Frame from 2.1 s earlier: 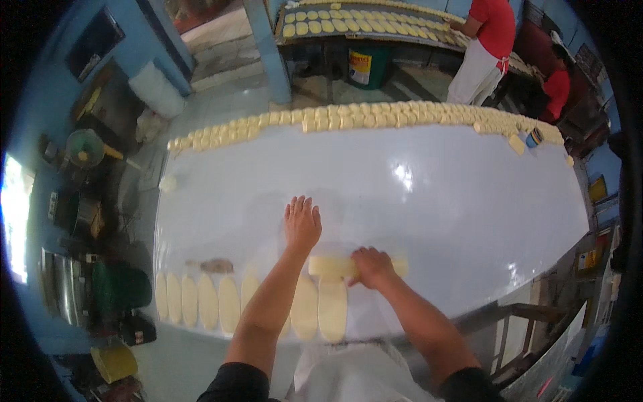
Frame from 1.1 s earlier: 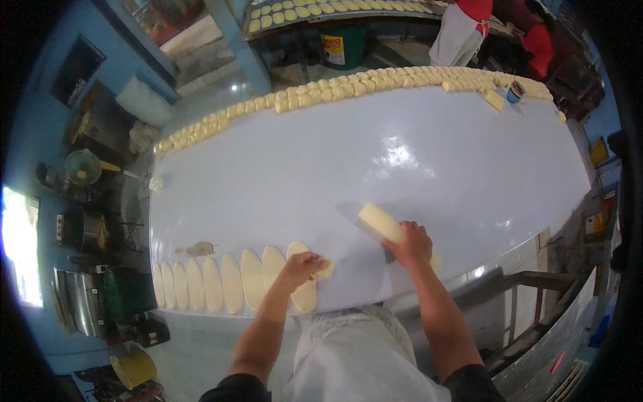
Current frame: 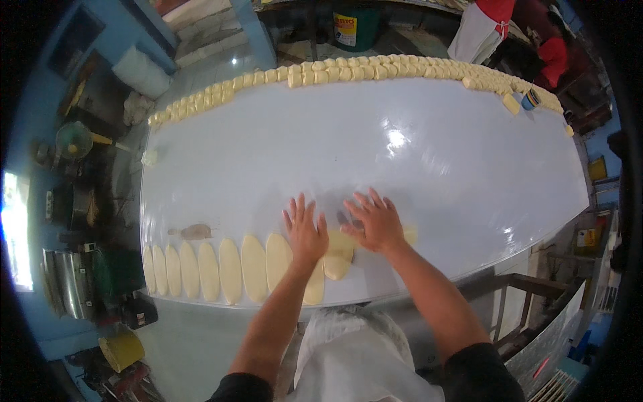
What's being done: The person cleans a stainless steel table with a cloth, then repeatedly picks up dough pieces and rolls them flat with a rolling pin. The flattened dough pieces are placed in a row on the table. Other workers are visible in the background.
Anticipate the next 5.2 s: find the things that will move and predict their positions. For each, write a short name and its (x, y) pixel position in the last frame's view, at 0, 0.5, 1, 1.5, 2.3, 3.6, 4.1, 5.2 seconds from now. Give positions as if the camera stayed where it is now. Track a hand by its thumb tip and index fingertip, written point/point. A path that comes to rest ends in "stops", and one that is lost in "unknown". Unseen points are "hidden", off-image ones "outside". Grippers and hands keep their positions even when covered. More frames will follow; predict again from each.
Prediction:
cream rolling pin: (368, 237) (371, 239) (371, 294) (373, 231) (427, 239) (398, 242) (392, 221) (397, 224)
pale dough piece: (295, 80) (295, 80) (295, 80) (295, 80) (318, 148) (375, 259) (372, 247) (376, 258)
left hand: (316, 219)/(316, 208) (324, 206)/(320, 193) (333, 309)/(327, 290) (312, 161)/(311, 151) (317, 150)/(312, 151) (350, 233)/(349, 222) (343, 181)/(339, 168) (337, 150)/(326, 140)
right hand: (343, 234)/(349, 204) (344, 245)/(352, 221) (361, 306)/(361, 284) (367, 248)/(371, 222) (412, 242)/(430, 229) (373, 244)/(375, 212) (368, 207)/(377, 182) (382, 237)/(392, 213)

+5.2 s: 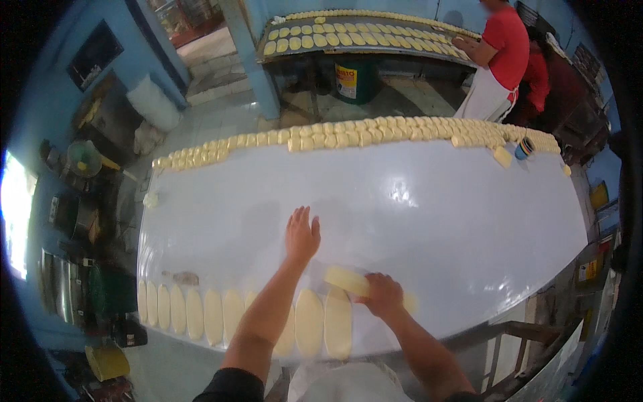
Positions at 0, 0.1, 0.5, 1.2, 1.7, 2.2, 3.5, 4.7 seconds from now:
cream rolling pin: (371, 289) (392, 287) (417, 300) (429, 306) (417, 318) (395, 297) (389, 320) (453, 285)
pale dough piece: (294, 145) (294, 145) (293, 148) (364, 323) (368, 325) (367, 316) (370, 319) (378, 326)
left hand: (316, 219)/(307, 208) (309, 189)/(301, 180) (292, 157)/(290, 146) (359, 320)/(343, 317) (379, 318)/(368, 295) (345, 285)/(343, 272) (356, 328)/(350, 311) (342, 166)/(336, 156)
right hand: (355, 301)/(367, 279) (376, 296)/(390, 278) (399, 304)/(418, 292) (414, 310)/(429, 295) (405, 330)/(408, 308) (370, 294)/(375, 268) (384, 333)/(388, 305) (442, 293)/(458, 280)

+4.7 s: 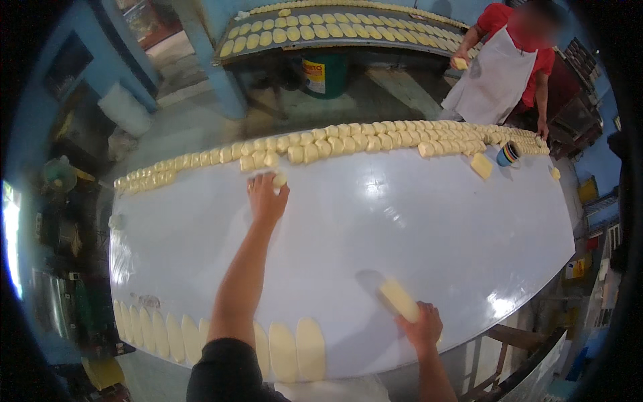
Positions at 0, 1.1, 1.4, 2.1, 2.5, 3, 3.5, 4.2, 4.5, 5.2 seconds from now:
cream rolling pin: (410, 311) (371, 340) (366, 322) (366, 337) (366, 364) (361, 301) (428, 314) (422, 316) (427, 322) (390, 309)
pale dough piece: (278, 181) (342, 353) (340, 350) (343, 342) (341, 350) stops
pale dough piece: hidden hidden hidden hidden hidden hidden (290, 157) (363, 345) (364, 343) (368, 339)
left hand: (282, 186)/(276, 175) (314, 339)/(319, 324) (318, 308)/(318, 298) (331, 322)/(326, 306) (331, 381)/(323, 366) (315, 261)/(308, 247) (290, 165)/(293, 148) (358, 334)/(346, 334) (378, 330)/(365, 312) (344, 303)/(340, 293)
right hand: (397, 319)/(416, 305) (366, 353)/(365, 331) (347, 326)/(352, 295) (346, 347)/(354, 328) (359, 374)/(359, 357) (362, 317)/(366, 295) (415, 322)/(434, 310) (412, 325)/(426, 308) (417, 333)/(430, 311) (372, 313)/(375, 285)

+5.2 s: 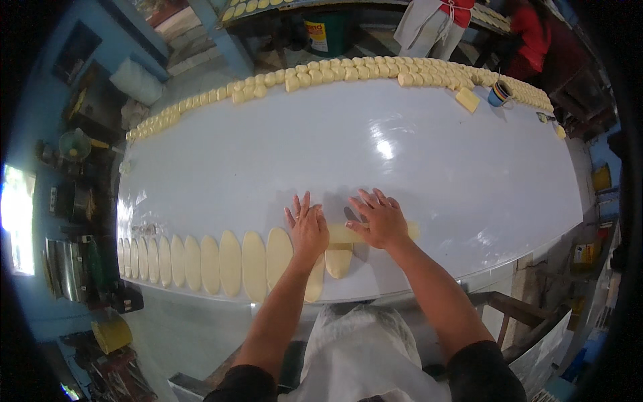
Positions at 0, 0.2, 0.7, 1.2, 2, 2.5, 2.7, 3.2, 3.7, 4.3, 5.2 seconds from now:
cream rolling pin: (369, 232) (373, 242) (372, 260) (363, 269) (438, 236) (435, 230) (430, 235) (431, 249) (398, 240) (395, 225) (387, 244)
pale dough piece: (292, 85) (292, 85) (292, 85) (292, 85) (294, 83) (325, 181) (365, 250) (370, 253) (376, 257) (374, 244) (375, 259)
left hand: (321, 220)/(320, 213) (330, 243)/(328, 234) (332, 254)/(330, 238) (328, 287)/(322, 267) (296, 97)/(292, 84) (321, 182)/(318, 183) (360, 243)/(351, 245) (393, 256)/(382, 228) (350, 235)/(350, 230) (351, 184)/(348, 178) (346, 218)/(339, 203)
right hand: (348, 231)/(353, 203) (353, 250)/(357, 222) (353, 273)/(356, 252) (362, 283)/(359, 257) (424, 245)/(443, 231) (421, 236)/(440, 222) (418, 240)/(434, 226) (419, 260)/(429, 235) (373, 248)/(376, 218) (370, 220)/(378, 197) (374, 264)/(381, 236)

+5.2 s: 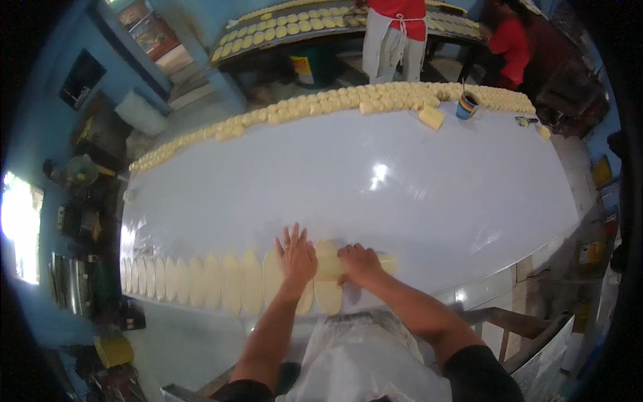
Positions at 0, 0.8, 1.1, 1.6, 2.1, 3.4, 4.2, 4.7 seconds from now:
cream rolling pin: (350, 265) (429, 250) (422, 244) (418, 247) (383, 270) (385, 291) (441, 238) (439, 234)
pale dough piece: hidden (365, 114) (348, 223) (352, 249) (355, 275) stops
pale dough piece: hidden hidden hidden hidden hidden hidden (372, 107) (371, 189)
left hand: (309, 243)/(303, 230) (365, 125)/(362, 118) (345, 223)/(340, 228) (365, 266)/(352, 247) (338, 269)/(340, 261) (348, 312)/(341, 295) (374, 116)/(371, 106) (371, 193)/(364, 195)
right hand: (338, 284)/(344, 258) (412, 253)/(433, 246) (409, 248)/(426, 236) (406, 257)/(419, 238) (368, 282)/(367, 256) (376, 306)/(376, 283) (427, 245)/(444, 230) (428, 238)/(442, 224)

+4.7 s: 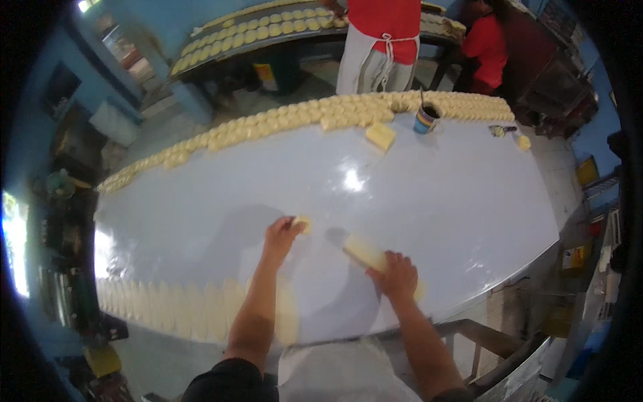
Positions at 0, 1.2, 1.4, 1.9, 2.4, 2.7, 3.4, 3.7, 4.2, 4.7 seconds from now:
cream rolling pin: (383, 267) (341, 286) (345, 287) (345, 298) (344, 320) (338, 276) (403, 259) (400, 253) (406, 266) (369, 295)
pale dough piece: (300, 225) (308, 310) (309, 302) (311, 303) (309, 309) (312, 305) stops
pale dough piece: hidden hidden hidden hidden hidden hidden (323, 130) (318, 212) (332, 296) (339, 303)
left hand: (304, 226)/(299, 227) (292, 277)/(293, 266) (301, 289)/(299, 274) (304, 277)/(300, 263) (310, 342)/(301, 325) (293, 251)/(285, 237) (326, 138)/(323, 126) (318, 209)/(316, 206) (335, 296)/(316, 292) (324, 305)/(328, 292)
right hand: (369, 272)/(388, 255) (318, 283)/(321, 255) (323, 297)/(325, 270) (325, 303)/(330, 283) (343, 333)/(341, 311) (334, 293)/(335, 266) (393, 271)/(409, 251) (392, 265)/(410, 247) (398, 280)/(412, 259) (365, 311)/(361, 286)

